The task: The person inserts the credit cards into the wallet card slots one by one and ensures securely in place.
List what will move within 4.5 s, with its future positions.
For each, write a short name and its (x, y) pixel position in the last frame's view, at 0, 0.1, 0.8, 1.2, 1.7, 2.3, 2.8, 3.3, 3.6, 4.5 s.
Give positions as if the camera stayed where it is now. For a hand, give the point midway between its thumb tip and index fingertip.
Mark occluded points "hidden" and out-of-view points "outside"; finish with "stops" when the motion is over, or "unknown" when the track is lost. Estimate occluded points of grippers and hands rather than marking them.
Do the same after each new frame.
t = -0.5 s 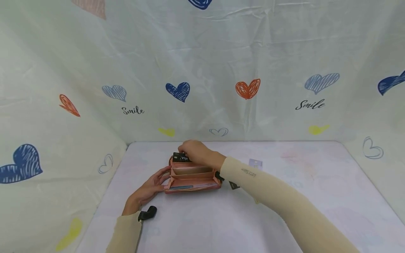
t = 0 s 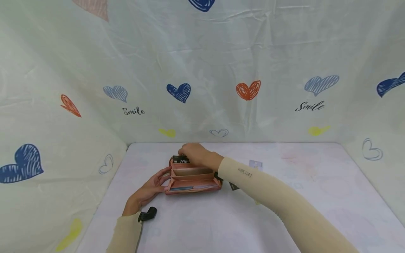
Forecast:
gold card: hidden hidden hidden hidden hidden (259, 191) (259, 191) (257, 190) (256, 189) (258, 181)
right hand: (180, 158) (181, 158) (178, 166) (180, 165) (216, 155) (256, 172) (264, 188) (259, 193) (258, 193) (262, 181)

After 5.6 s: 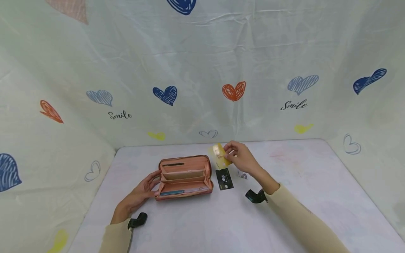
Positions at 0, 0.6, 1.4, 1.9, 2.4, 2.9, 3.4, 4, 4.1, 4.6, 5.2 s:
gold card: (220, 156) (199, 153) (197, 155) (193, 160) (193, 160) (194, 159) (195, 160) (193, 162) (193, 163) (192, 165) (196, 164)
right hand: (223, 154) (202, 152) (199, 153) (193, 159) (193, 158) (193, 158) (195, 159) (193, 163) (193, 163) (192, 165) (203, 165)

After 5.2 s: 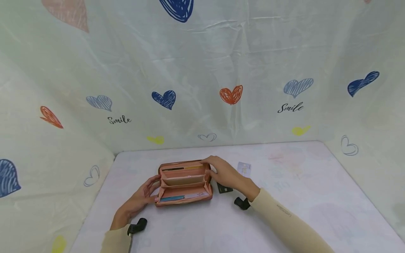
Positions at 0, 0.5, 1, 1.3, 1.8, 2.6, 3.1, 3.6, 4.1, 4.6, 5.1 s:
black VIP card: (225, 187) (225, 187) (224, 182) (223, 181) (220, 180) (224, 181) (235, 178) (239, 175) (239, 174) (238, 173) (235, 174)
right hand: (202, 168) (226, 172) (225, 180) (222, 182) (219, 183) (227, 183) (240, 181) (244, 177) (244, 175) (243, 174) (239, 175)

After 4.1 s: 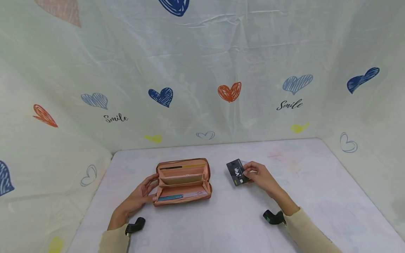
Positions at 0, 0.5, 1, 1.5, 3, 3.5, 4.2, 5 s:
black VIP card: (238, 172) (237, 172) (234, 173) (229, 172) (184, 155) (173, 158) (169, 162) (170, 167)
right hand: (242, 173) (242, 173) (238, 173) (234, 172) (187, 153) (173, 155) (169, 158) (167, 166)

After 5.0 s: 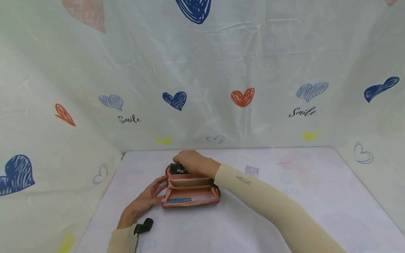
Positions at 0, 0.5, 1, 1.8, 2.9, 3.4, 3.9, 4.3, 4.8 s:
pale lavender card: (252, 171) (252, 171) (252, 171) (252, 171) (252, 171) (252, 171) (252, 176) (246, 175) (241, 176)
right hand: (176, 167) (176, 172) (175, 173) (173, 177) (254, 167) (261, 173) (254, 174) (244, 175) (241, 178)

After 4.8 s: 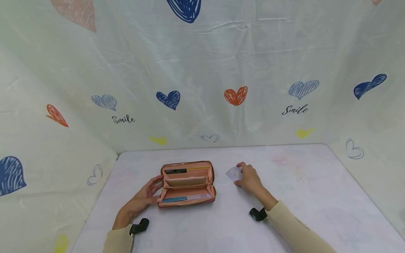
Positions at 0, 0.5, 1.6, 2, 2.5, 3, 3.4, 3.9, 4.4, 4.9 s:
pale lavender card: (235, 174) (235, 176) (229, 167) (222, 162) (209, 158) (198, 159) (198, 162) (198, 165) (197, 167) (196, 168)
right hand: (236, 176) (237, 178) (232, 163) (225, 159) (211, 155) (201, 157) (200, 159) (198, 162) (196, 163) (196, 166)

